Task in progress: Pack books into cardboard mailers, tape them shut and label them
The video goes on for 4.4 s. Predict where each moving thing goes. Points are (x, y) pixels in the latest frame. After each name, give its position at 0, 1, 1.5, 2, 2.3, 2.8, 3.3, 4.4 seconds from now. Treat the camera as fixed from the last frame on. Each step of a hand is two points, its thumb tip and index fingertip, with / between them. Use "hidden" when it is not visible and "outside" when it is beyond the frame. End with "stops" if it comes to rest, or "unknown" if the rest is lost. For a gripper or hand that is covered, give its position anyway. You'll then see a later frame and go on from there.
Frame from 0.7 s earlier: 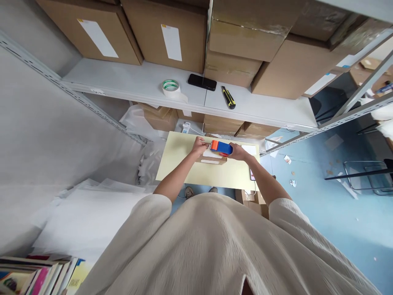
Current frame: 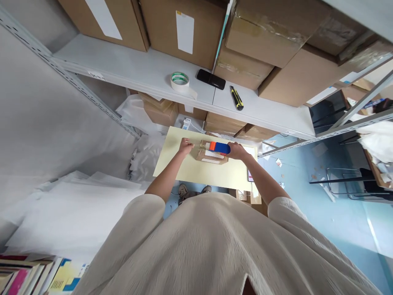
orange and blue tape dispenser: (220, 148) (216, 147) (217, 147) (218, 147) (234, 151) (244, 156) (236, 155) (240, 156)
right hand: (226, 155)/(227, 149) (224, 155)/(225, 149) (224, 155)/(224, 149) (224, 157)/(223, 149) (238, 160)/(239, 153) (251, 163)/(248, 157) (241, 163)/(238, 157) (240, 160)/(241, 160)

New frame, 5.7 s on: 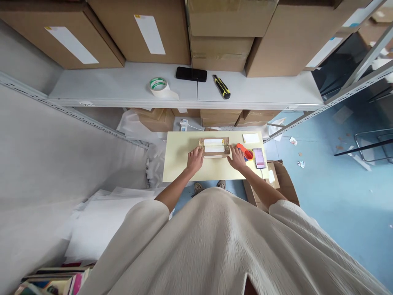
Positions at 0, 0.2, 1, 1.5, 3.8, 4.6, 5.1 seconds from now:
orange and blue tape dispenser: (245, 152) (245, 152) (245, 152) (243, 151) (237, 150) (239, 163) (235, 163)
left hand: (203, 158)/(204, 147) (201, 156)/(203, 146) (210, 159)/(211, 150) (211, 161)/(213, 151) (222, 143)/(217, 135) (231, 149)/(231, 140) (224, 152)/(226, 149)
right hand: (228, 156)/(229, 144) (227, 156)/(229, 143) (233, 156)/(234, 148) (241, 157)/(241, 154) (232, 157)/(238, 153) (233, 171)/(236, 169) (229, 171)/(230, 170)

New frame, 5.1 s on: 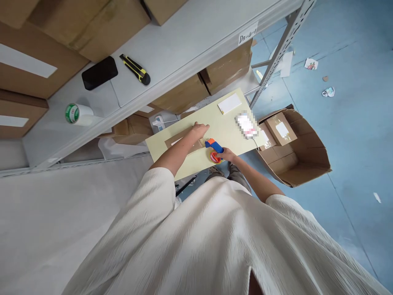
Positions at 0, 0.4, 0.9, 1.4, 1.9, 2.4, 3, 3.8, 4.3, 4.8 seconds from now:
orange and blue tape dispenser: (214, 149) (214, 150) (214, 149) (216, 144) (216, 144) (212, 141) (214, 147) (217, 148) (209, 141) (212, 142)
small cardboard mailer: (187, 142) (187, 144) (182, 143) (186, 144) (188, 138) (183, 137) (174, 136) (176, 138) (180, 136) (182, 133)
left hand: (204, 137)/(207, 131) (201, 139)/(203, 137) (199, 149)/(202, 141) (197, 134)/(194, 125) (196, 134)/(189, 121) (199, 149)/(195, 132) (194, 134)/(183, 124) (194, 147)/(190, 129) (197, 131)/(184, 120) (188, 116)/(176, 117)
right hand: (215, 157)/(217, 154) (214, 158)/(217, 154) (216, 157)/(217, 153) (217, 150)/(217, 148) (217, 150)/(219, 148) (214, 147)/(216, 145) (215, 152)/(218, 151) (218, 153)/(220, 151) (209, 147)/(211, 146) (213, 149)/(216, 148)

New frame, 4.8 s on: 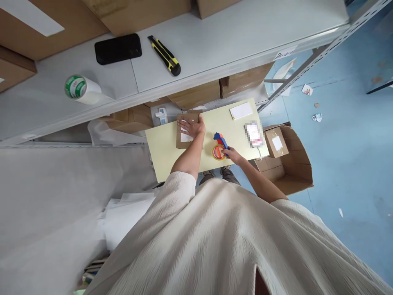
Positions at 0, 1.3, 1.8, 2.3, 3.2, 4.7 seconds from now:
orange and blue tape dispenser: (220, 145) (222, 146) (224, 149) (220, 147) (214, 145) (232, 131)
left hand: (200, 115)/(186, 113) (206, 137)/(197, 124) (201, 125)/(187, 121) (201, 133)/(189, 120) (202, 132)/(188, 123) (198, 138)/(190, 128)

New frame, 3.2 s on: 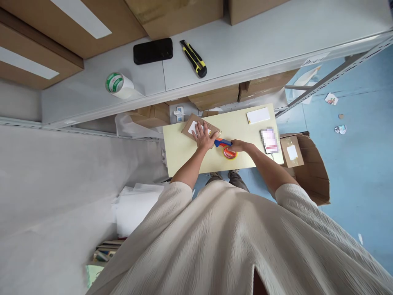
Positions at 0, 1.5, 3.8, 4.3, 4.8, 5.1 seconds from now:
orange and blue tape dispenser: (226, 147) (247, 134) (249, 46) stops
small cardboard mailer: (200, 131) (203, 136) (206, 137) (206, 140) stops
left hand: (216, 133)/(204, 122) (212, 138)/(205, 128) (193, 140)/(186, 126) (194, 152)/(194, 147) (203, 158)/(202, 143) (204, 157)/(201, 142)
right hand: (228, 152)/(229, 149) (250, 135)/(254, 139) (215, 127)/(219, 127) (216, 140)/(219, 140) stops

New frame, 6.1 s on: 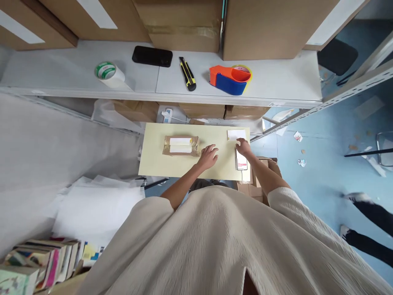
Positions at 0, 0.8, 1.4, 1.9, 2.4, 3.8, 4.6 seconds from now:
white label: (236, 134) (236, 135) (237, 130) (227, 133) (222, 133) (210, 140) (166, 149)
left hand: (216, 156)/(219, 151) (216, 159)/(219, 155) (217, 159)/(220, 155) (223, 129)/(222, 133) (215, 132)/(217, 135) (203, 137)/(205, 137) (166, 148)/(174, 144)
right hand: (235, 144)/(235, 140) (233, 142)/(231, 138) (239, 133)/(247, 124) (231, 136)/(226, 133) (229, 140)/(228, 130) (218, 137)/(221, 140) (159, 148)/(170, 148)

